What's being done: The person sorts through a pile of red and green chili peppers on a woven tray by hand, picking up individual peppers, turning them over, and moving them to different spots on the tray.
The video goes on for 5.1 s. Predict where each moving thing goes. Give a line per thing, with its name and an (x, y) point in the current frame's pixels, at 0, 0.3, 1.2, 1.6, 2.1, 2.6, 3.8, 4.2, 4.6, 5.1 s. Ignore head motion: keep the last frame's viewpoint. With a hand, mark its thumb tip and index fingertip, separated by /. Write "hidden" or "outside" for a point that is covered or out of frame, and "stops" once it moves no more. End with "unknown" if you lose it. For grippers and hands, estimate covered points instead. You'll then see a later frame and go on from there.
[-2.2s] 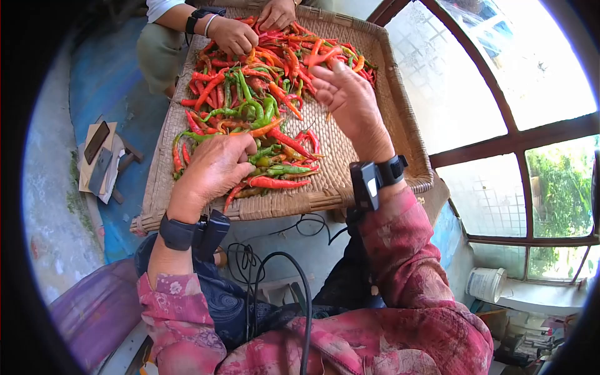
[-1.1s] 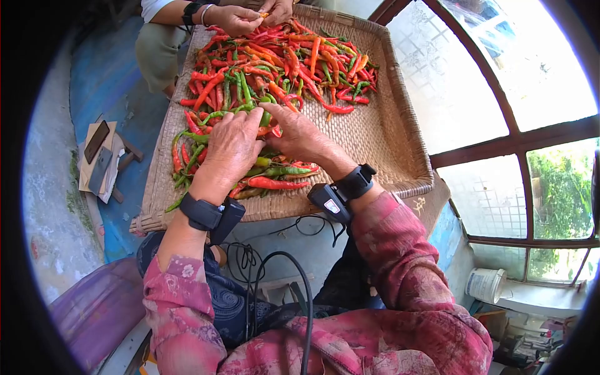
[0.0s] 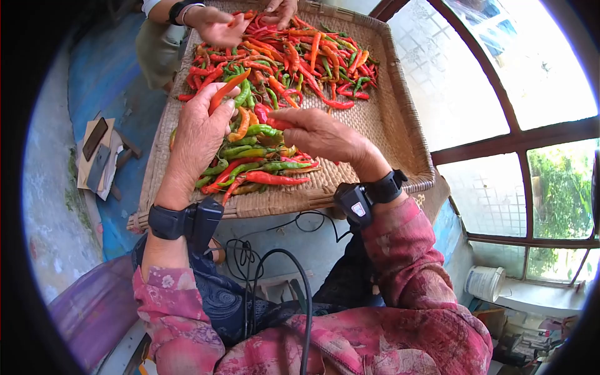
smooth orange-red chili: (228, 88) (226, 90) (225, 85) (227, 92) (221, 84) (217, 85) (214, 78) (215, 79) (204, 82) (199, 81)
red chili: (279, 123) (354, 45) hidden hidden hidden hidden hidden hidden hidden hidden
curved olive-yellow chili: hidden hidden (300, 118) (326, 112) hidden hidden hidden hidden hidden hidden
curved bright green chili: hidden hidden (259, 115) (259, 115) (259, 115) (275, 96) (346, 49) stops
wrinkled orange-brown chili: hidden hidden hidden hidden hidden hidden (278, 93) (271, 103) hidden hidden
long dark green chili: hidden hidden hidden hidden hidden hidden hidden hidden (260, 119) (248, 122)
left hand: (232, 100)/(236, 93) (228, 103)/(232, 91) (234, 91)/(232, 99) (236, 97)/(230, 105) (233, 89)/(230, 96) (230, 88)/(226, 98) (228, 80)/(224, 86) (231, 79)/(226, 87) (220, 82)/(216, 90) (215, 81)/(212, 91)
right hand: (283, 131)/(270, 117) (337, 61)/(321, 60) (302, 94)/(300, 107) (337, 70)/(333, 81) (276, 105)/(271, 82) (286, 109)/(292, 106) (294, 95)/(294, 87) (303, 85)/(297, 77) (306, 67)/(312, 57) (264, 131)/(261, 114)

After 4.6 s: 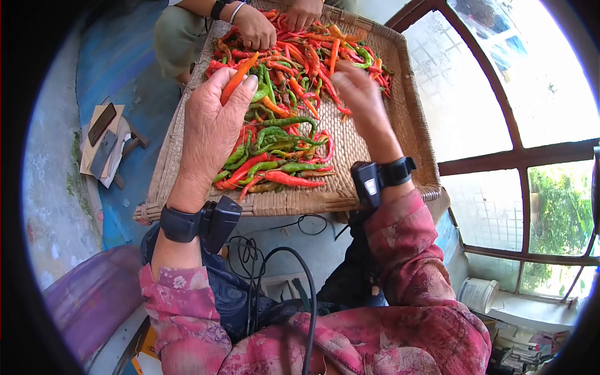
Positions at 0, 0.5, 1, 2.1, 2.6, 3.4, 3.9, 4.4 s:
smooth orange-red chili: (239, 77) (234, 75) hidden (263, 167) stops
long dark green chili: (289, 121) (274, 122) (341, 74) hidden hidden hidden hidden hidden
bunch of chilies with yellow-orange ones: hidden hidden (300, 102) (208, 73) (194, 62) (225, 71) (229, 74) (229, 74)
glossy red chili: hidden hidden hidden hidden hidden (327, 127) (324, 102) hidden
left hand: (254, 80)/(245, 87) (248, 78)/(242, 87) (305, 114)/(290, 124) (213, 55)/(217, 66) (196, 43)/(204, 53) (237, 54)/(238, 64) (243, 59)/(246, 63) (241, 61)/(245, 63)
right hand: (332, 74)/(336, 64) (284, 132)/(282, 115) (318, 92)/(313, 100) (349, 59)/(332, 67) (272, 114)/(263, 90) (310, 115)/(309, 106) (304, 105)/(307, 111) (289, 128)/(300, 113)

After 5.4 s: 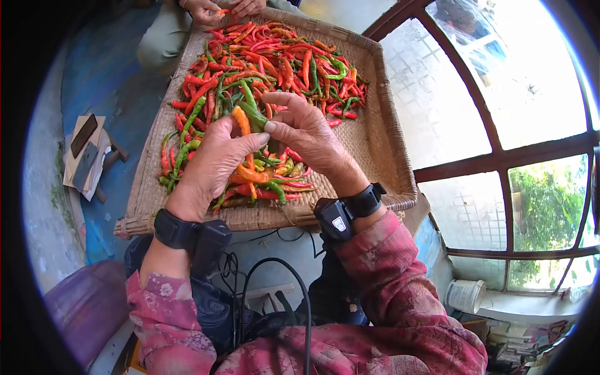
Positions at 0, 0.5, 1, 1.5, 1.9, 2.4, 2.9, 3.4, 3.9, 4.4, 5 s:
bunch of chilies with yellow-orange ones: (244, 124) (230, 114) (239, 117) (233, 115) (231, 114) (228, 111) (214, 106) (214, 107) (246, 131) (234, 126) (219, 118)
small red chili: hidden hidden hidden hidden (280, 137) (278, 118) hidden hidden hidden hidden hidden
thick orange-red chili: hidden hidden hidden hidden hidden hidden (248, 121) (248, 123) (275, 122) (263, 112) (247, 100)
slender brownish-orange chili: hidden hidden hidden hidden hidden hidden hidden hidden (278, 82) (293, 106) (328, 111)
left hand: (266, 132)/(264, 114) (251, 115)/(245, 109) (257, 128)/(249, 118) (250, 125)/(243, 118) (250, 123)/(241, 114) (249, 119)/(241, 113) (235, 107)/(228, 105) (233, 110)/(226, 109) (277, 141)/(272, 129) unknown
right hand: (268, 123)/(262, 110) (322, 101)/(333, 87) (298, 154)/(300, 143) (341, 83)/(333, 81) (285, 145)/(293, 137) (284, 131)/(286, 131) (268, 114)/(271, 93) (256, 124)/(260, 119) (265, 130)/(269, 120) (292, 123)/(295, 139) (248, 159)/(247, 152)

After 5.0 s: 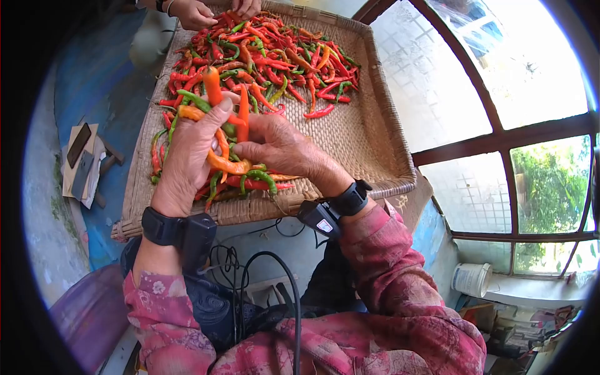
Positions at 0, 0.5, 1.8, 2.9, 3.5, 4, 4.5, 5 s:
bunch of chilies with yellow-orange ones: (200, 112) (201, 110) (210, 114) (217, 117) (186, 106) (192, 107) (200, 106) (195, 108)
thick orange-red chili: (214, 88) (227, 82) hidden hidden hidden hidden hidden hidden
thick bent red chili: hidden hidden hidden (234, 103) (200, 89) (205, 91) (214, 91) (209, 93)
slender yellow-green chili: hidden hidden hidden (267, 91) (277, 96) (279, 89) stops
left hand: (228, 97)/(233, 95) (229, 103)/(235, 105) (238, 113)/(237, 121) (251, 122)/(248, 118) (215, 99)/(216, 97) (221, 102)/(220, 103) (231, 108)/(228, 102) (224, 104)/(223, 107)
right hand: (232, 149)/(231, 143) (331, 51)/(318, 51) (297, 150)/(297, 140) (265, 103)/(254, 114) (267, 114)/(272, 100) (269, 116)/(277, 111) (340, 63)/(331, 60) (277, 142)/(270, 135)

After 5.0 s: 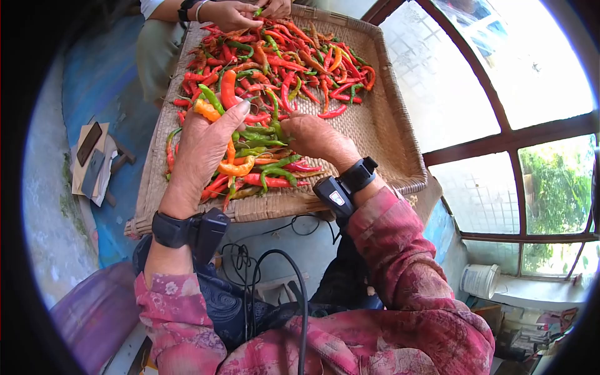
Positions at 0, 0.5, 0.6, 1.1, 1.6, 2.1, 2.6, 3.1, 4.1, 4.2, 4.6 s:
bunch of chilies with yellow-orange ones: (214, 106) (217, 107) (219, 106) (217, 106) (223, 107) (226, 108) (222, 106) (216, 104) (223, 104) stops
thick bent red chili: (228, 92) (231, 93) (233, 93) (232, 94) (238, 95) (240, 96) (237, 94) (231, 91) (238, 93) stops
bent light green chili: (279, 129) (296, 109) (298, 113) (327, 49) stops
short red chili: hidden hidden hidden (300, 127) (301, 123) (324, 103) hidden hidden hidden hidden hidden
wrinkled red chili: hidden hidden hidden hidden hidden hidden hidden hidden (300, 90) (340, 42) hidden
left hand: (244, 103)/(241, 106) (247, 106)/(243, 107) (250, 108)/(245, 107) (249, 109)/(245, 104) (255, 109)/(250, 112) (257, 110)/(252, 114) (255, 109)/(252, 106) (249, 106)/(246, 107) stops
right hand: (292, 142)/(285, 135) (300, 100)/(300, 113) (303, 105)/(302, 117) (315, 131)/(315, 129) (313, 137)/(316, 131) (332, 115)/(336, 123) (286, 110)/(289, 90) (267, 125)/(274, 118) (326, 90)/(329, 113) (349, 71)/(342, 62) (293, 139)/(291, 121)

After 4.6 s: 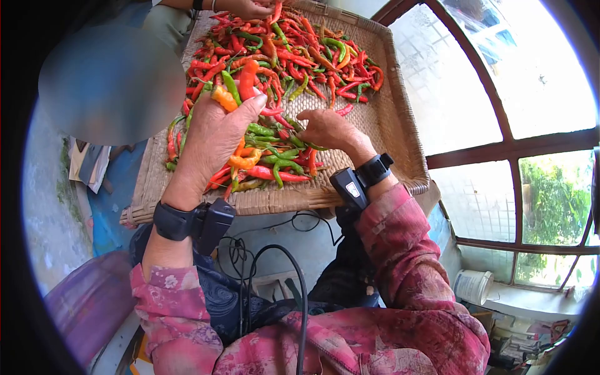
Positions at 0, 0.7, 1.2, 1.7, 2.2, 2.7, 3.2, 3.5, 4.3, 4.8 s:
bunch of chilies with yellow-orange ones: (232, 93) (239, 98) (235, 98) (235, 98) (237, 97) (240, 100) (243, 101) stops
thick bent red chili: (247, 82) (254, 87) (250, 86) (252, 86) (252, 86) (255, 89) (259, 91) (260, 91) stops
wrinkled olive-green chili: (298, 129) (325, 112) (363, 49) hidden hidden hidden hidden hidden hidden hidden
pair of slim red and green chilies: hidden hidden hidden hidden hidden (313, 115) (354, 114) (334, 127) hidden hidden
long tapered green chili: hidden hidden hidden hidden hidden (298, 98) (303, 106) (314, 118) (314, 118) (304, 125)
left hand: (262, 96)/(258, 100) (267, 103)/(262, 108) (264, 103)/(258, 104) (265, 101)/(259, 106) (266, 103)/(260, 104) (266, 108)/(259, 102) (267, 111)/(259, 101) stops
right hand: (299, 134)/(297, 116) (321, 102)/(315, 107) (359, 65)/(350, 66) (316, 130)/(318, 126) (292, 125)/(303, 122) (313, 106)/(308, 110) (349, 104)/(334, 109) (332, 121)/(324, 129) (388, 67)/(374, 70) (321, 134)/(322, 127)

